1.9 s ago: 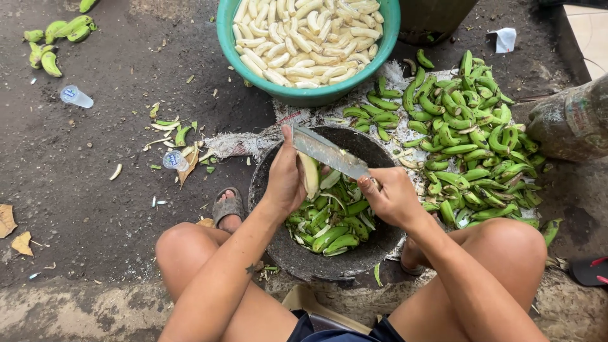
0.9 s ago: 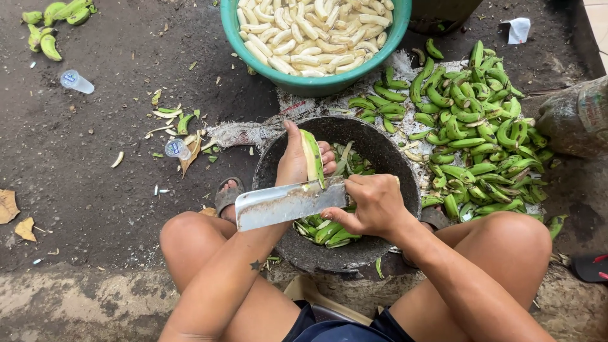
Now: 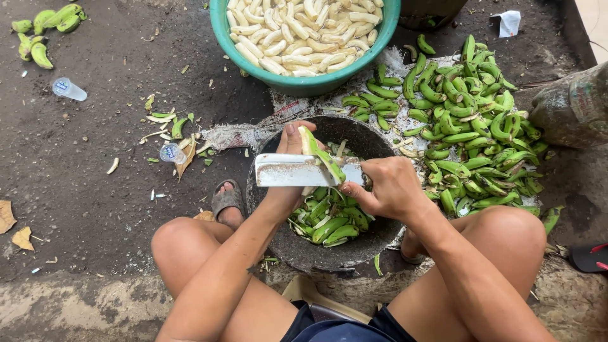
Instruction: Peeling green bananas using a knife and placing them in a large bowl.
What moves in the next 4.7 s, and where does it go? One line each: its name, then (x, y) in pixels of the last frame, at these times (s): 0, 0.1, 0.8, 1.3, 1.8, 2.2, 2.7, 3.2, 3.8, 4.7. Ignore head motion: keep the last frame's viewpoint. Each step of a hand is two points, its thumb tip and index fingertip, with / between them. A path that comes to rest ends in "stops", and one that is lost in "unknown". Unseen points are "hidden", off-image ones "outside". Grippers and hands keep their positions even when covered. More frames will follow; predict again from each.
metal cleaver knife: (310, 171) (310, 168) (311, 160) (319, 146) (330, 148) (331, 156) (322, 168) (331, 131) (326, 152) (305, 190)
partly peeled banana: (312, 152) (313, 150) (316, 171) (323, 170) (320, 173) (319, 176) (294, 147) (301, 161) (303, 168) (292, 159)
left hand: (285, 126)/(314, 125) (284, 126)/(316, 124) (293, 135)/(322, 128) (309, 139)/(332, 128) (312, 138)/(333, 139) (314, 141)/(333, 144) (272, 120)/(309, 124) (279, 123)/(313, 137) (294, 129)/(319, 123) (269, 124)/(293, 136)
right hand: (342, 185)/(376, 188) (342, 183)/(376, 186) (343, 177)/(375, 183) (350, 167)/(378, 181) (362, 168)/(389, 181) (360, 174)/(389, 184) (354, 182)/(387, 183) (357, 157)/(384, 180) (354, 174)/(382, 189) (331, 204)/(367, 197)

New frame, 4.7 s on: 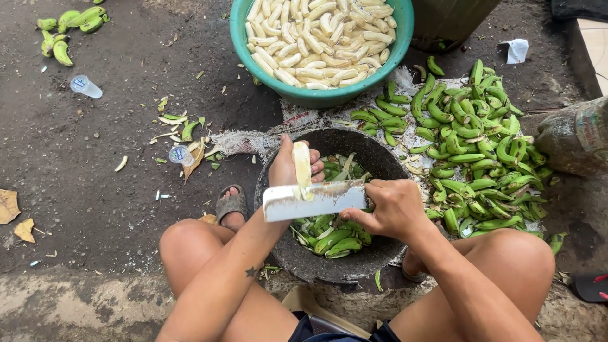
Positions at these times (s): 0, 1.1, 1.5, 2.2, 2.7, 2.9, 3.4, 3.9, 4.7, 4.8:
metal cleaver knife: (315, 199) (382, 114) (366, 123) (375, 120) (376, 139) (366, 147) (346, 161) stops
partly peeled banana: (303, 168) (330, 57) hidden hidden hidden hidden hidden hidden hidden hidden
green banana: hidden hidden hidden (340, 173) (345, 162) (335, 155) (342, 174) stops
left hand: (283, 133)/(306, 146) (322, 131)/(333, 126) (325, 217)/(323, 219) (334, 183)/(322, 186) (361, 166)/(358, 167) (354, 165)/(344, 131) (377, 182)/(368, 145) (373, 180)/(362, 150) (374, 187)/(357, 145) (375, 187)/(356, 145)
right hand: (341, 214)/(375, 210) (402, 150)/(381, 176) (388, 156)/(372, 182) (397, 157)/(380, 182) (403, 170)/(377, 186) (392, 175)/(381, 194) (372, 182)/(392, 198) stops

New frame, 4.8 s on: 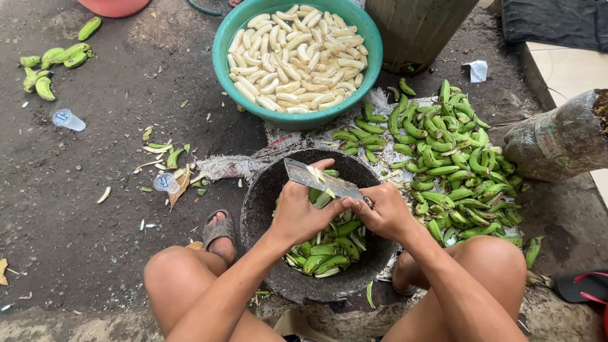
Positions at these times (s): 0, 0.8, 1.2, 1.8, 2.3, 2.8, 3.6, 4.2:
metal cleaver knife: (324, 181) (316, 183) (317, 182) (327, 170) (337, 167) (325, 171) (320, 186) (316, 180)
green banana: (321, 193) (323, 184) (326, 190) (318, 185) (298, 170) (279, 160) (280, 168) (283, 164)
left hand: (350, 202)/(332, 164) (352, 203)/(334, 169) (349, 195)/(338, 177) (338, 198)/(320, 173) (290, 158)/(304, 154) (290, 157)/(293, 150) (296, 170)/(287, 156) (275, 155)/(290, 154)
right hand: (348, 199)/(370, 214) (342, 197)/(365, 215) (343, 196)/(365, 211) (351, 184)/(345, 217) (344, 198)/(339, 215) (355, 188)/(336, 221) (347, 202)/(335, 235) (342, 197)/(334, 237)

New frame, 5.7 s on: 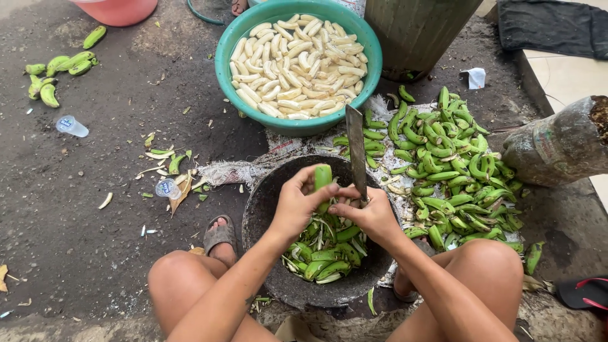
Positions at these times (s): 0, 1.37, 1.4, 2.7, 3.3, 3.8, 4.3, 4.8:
metal cleaver knife: (356, 152) (329, 167) (330, 166) (334, 163) (343, 156) (340, 156) (377, 136) (334, 159)
green banana: (323, 186) (330, 196) (330, 196) (326, 190) (333, 197) (333, 200) (335, 198) (329, 191)
left hand: (338, 187)/(325, 167) (336, 198)/(327, 191) (336, 199)/(327, 192) (334, 190)/(323, 177) (331, 191)/(330, 181) (327, 191)/(328, 181) (326, 182)/(331, 173) (331, 192)/(321, 170)
right hand: (329, 209)/(331, 197) (337, 199)/(351, 217) (337, 199)/(352, 217) (331, 199)/(342, 217) (339, 200)/(342, 210) (338, 200)/(342, 212) (340, 196)/(348, 215) (327, 214)/(340, 218)

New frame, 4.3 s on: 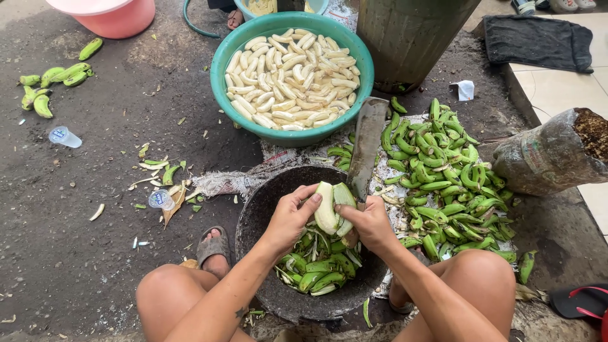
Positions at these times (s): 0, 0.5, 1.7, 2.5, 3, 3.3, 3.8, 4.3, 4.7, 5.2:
metal cleaver knife: (367, 146) (325, 169) (345, 157) (355, 143) (373, 144) (395, 135) (356, 148) (341, 159) (364, 150) (348, 149)
left hand: (318, 192)/(323, 182) (323, 201)/(313, 180) (322, 200)/(320, 179) (331, 213)/(328, 186) (337, 213)/(335, 186) (320, 203)/(327, 176) (324, 204)/(318, 173) (330, 218)/(327, 192) (336, 213)/(329, 194) (329, 200)/(321, 189)
right hand: (331, 206)/(339, 224) (319, 224)/(332, 228) (325, 207)/(337, 221) (333, 207)/(342, 220) (339, 201)/(340, 214) (358, 184)/(354, 189) (330, 198)/(333, 203) (334, 205)/(330, 200) (339, 205)/(332, 208) (326, 207)/(324, 204)

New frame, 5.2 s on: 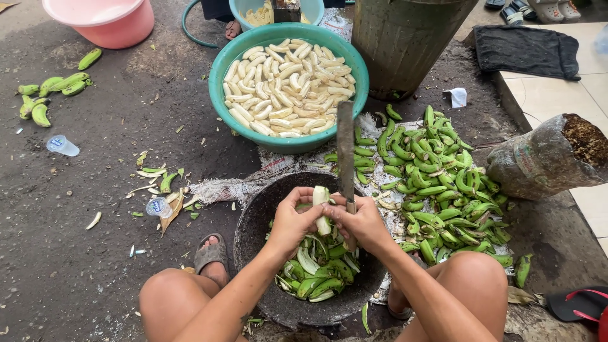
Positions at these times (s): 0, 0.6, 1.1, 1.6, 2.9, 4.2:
metal cleaver knife: (346, 155) (323, 171) (335, 168) (319, 164) (326, 161) (373, 135)
green banana: (322, 208) (319, 214) (323, 214) (313, 202) (278, 179) (317, 199)
left hand: (328, 205)/(319, 195) (330, 211)/(320, 197) (326, 207)/(320, 192) (314, 194)/(311, 176) (277, 171)/(280, 167) (315, 194)/(314, 181)
right hand: (325, 211)/(323, 209) (323, 219)/(329, 227) (324, 208)/(331, 225) (326, 212)/(331, 224) (332, 210)/(331, 197) (350, 183)/(344, 200)

